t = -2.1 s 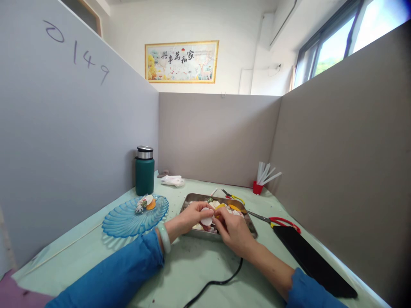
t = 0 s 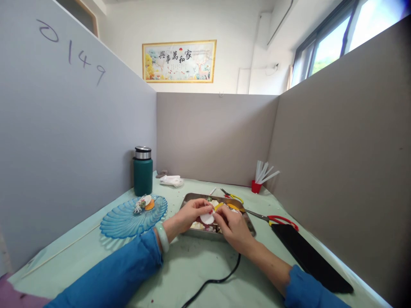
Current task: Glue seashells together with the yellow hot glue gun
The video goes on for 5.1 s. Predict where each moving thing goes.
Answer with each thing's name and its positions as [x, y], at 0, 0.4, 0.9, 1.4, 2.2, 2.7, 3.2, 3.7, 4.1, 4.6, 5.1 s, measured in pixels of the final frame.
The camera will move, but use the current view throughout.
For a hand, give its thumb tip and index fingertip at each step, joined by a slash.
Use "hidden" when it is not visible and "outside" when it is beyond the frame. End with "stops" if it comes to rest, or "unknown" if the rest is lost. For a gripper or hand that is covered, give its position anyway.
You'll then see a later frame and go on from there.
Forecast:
right hand: [216, 215]/[217, 220] [217, 215]/[217, 221] [218, 211]/[217, 217] [216, 212]/[217, 217] [214, 208]/[214, 213] [212, 209]/[214, 213] [213, 209]/[215, 215] [214, 207]/[215, 212] stops

